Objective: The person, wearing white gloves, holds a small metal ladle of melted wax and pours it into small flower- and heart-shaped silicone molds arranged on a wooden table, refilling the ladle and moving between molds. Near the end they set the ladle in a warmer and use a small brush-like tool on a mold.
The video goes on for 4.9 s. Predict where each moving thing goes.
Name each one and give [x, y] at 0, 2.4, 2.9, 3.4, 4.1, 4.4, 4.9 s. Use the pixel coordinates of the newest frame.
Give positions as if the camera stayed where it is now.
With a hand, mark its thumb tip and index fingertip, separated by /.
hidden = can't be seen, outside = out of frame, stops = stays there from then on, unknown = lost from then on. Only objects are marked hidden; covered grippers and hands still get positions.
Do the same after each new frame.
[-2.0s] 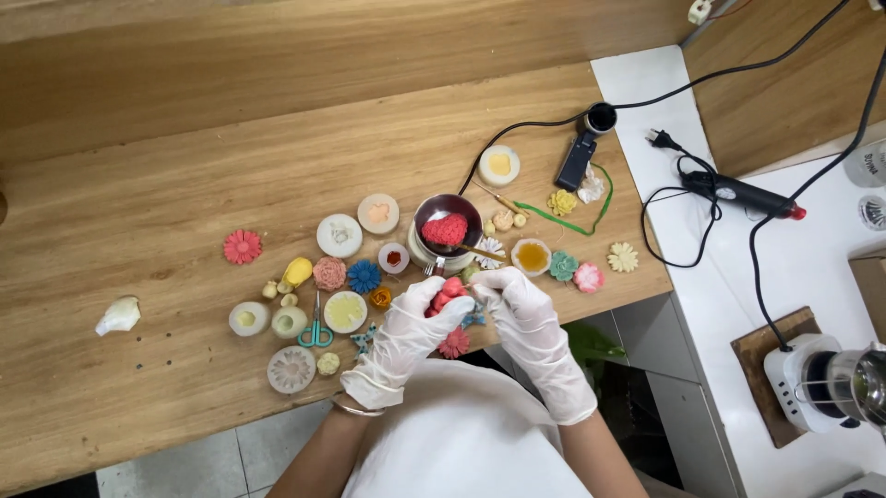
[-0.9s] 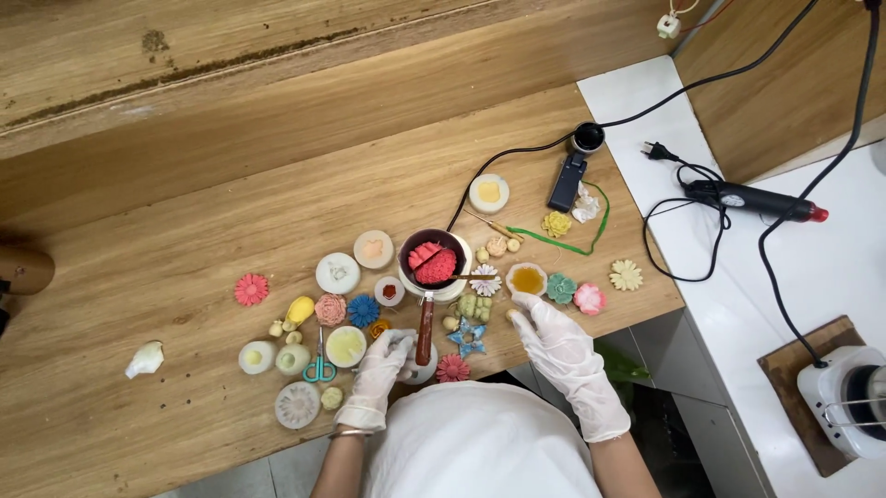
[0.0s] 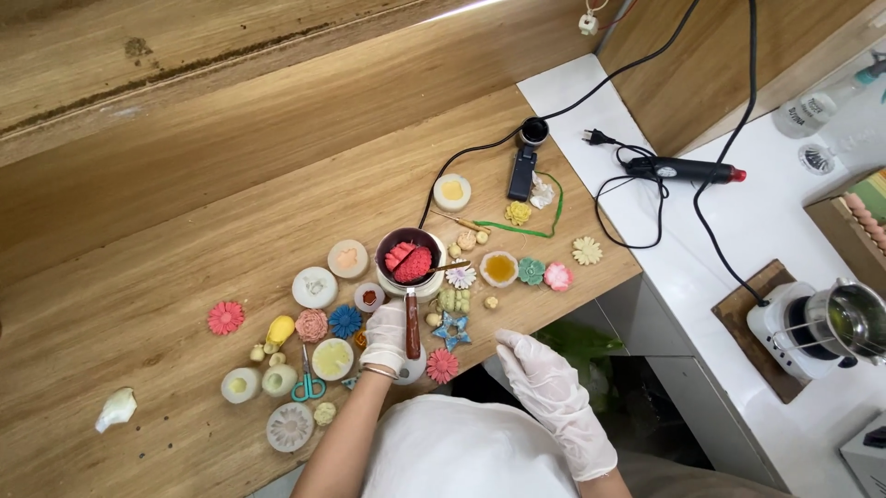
right hand: [502, 351]/[502, 336] [421, 291]/[434, 253] [472, 268]/[494, 241] [554, 271]/[550, 263] [550, 300]/[529, 290] [584, 278]/[556, 257] [680, 331]/[678, 323]

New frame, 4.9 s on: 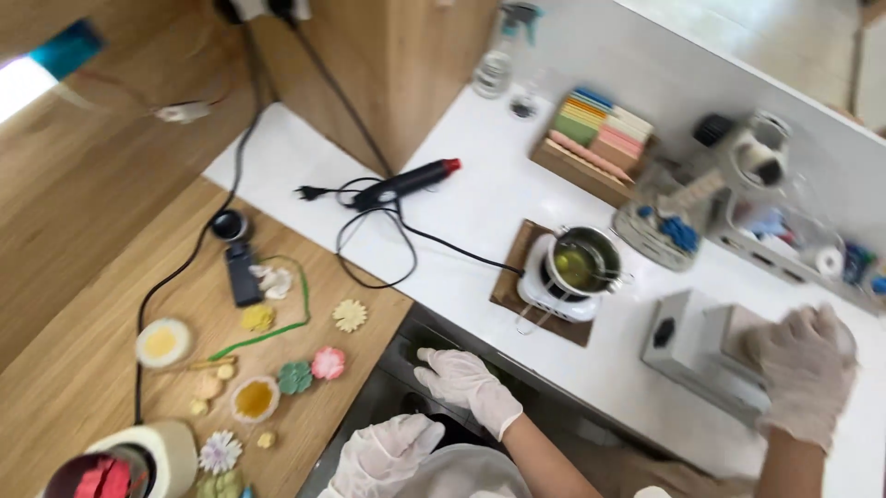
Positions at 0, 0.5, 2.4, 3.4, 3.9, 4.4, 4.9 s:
yellow-handled craft knife: hidden [864, 236] hidden [216, 479] [199, 473] stops
right hand: [419, 374]/[423, 352] [492, 414]/[498, 395] unknown

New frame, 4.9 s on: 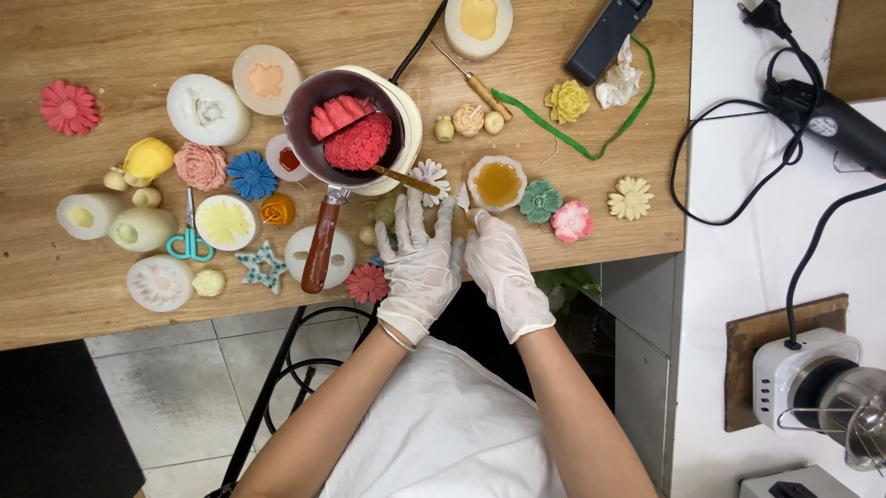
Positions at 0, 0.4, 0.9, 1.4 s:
yellow-handled craft knife: [468, 212] [466, 219] [466, 236] [380, 142]
left hand: [458, 241]/[445, 198] [461, 235]/[451, 194] [456, 256]/[448, 213] [342, 169]/[326, 111]
right hand: [476, 230]/[472, 213] [477, 233]/[472, 216] [475, 265]/[471, 234] [399, 204]/[398, 140]

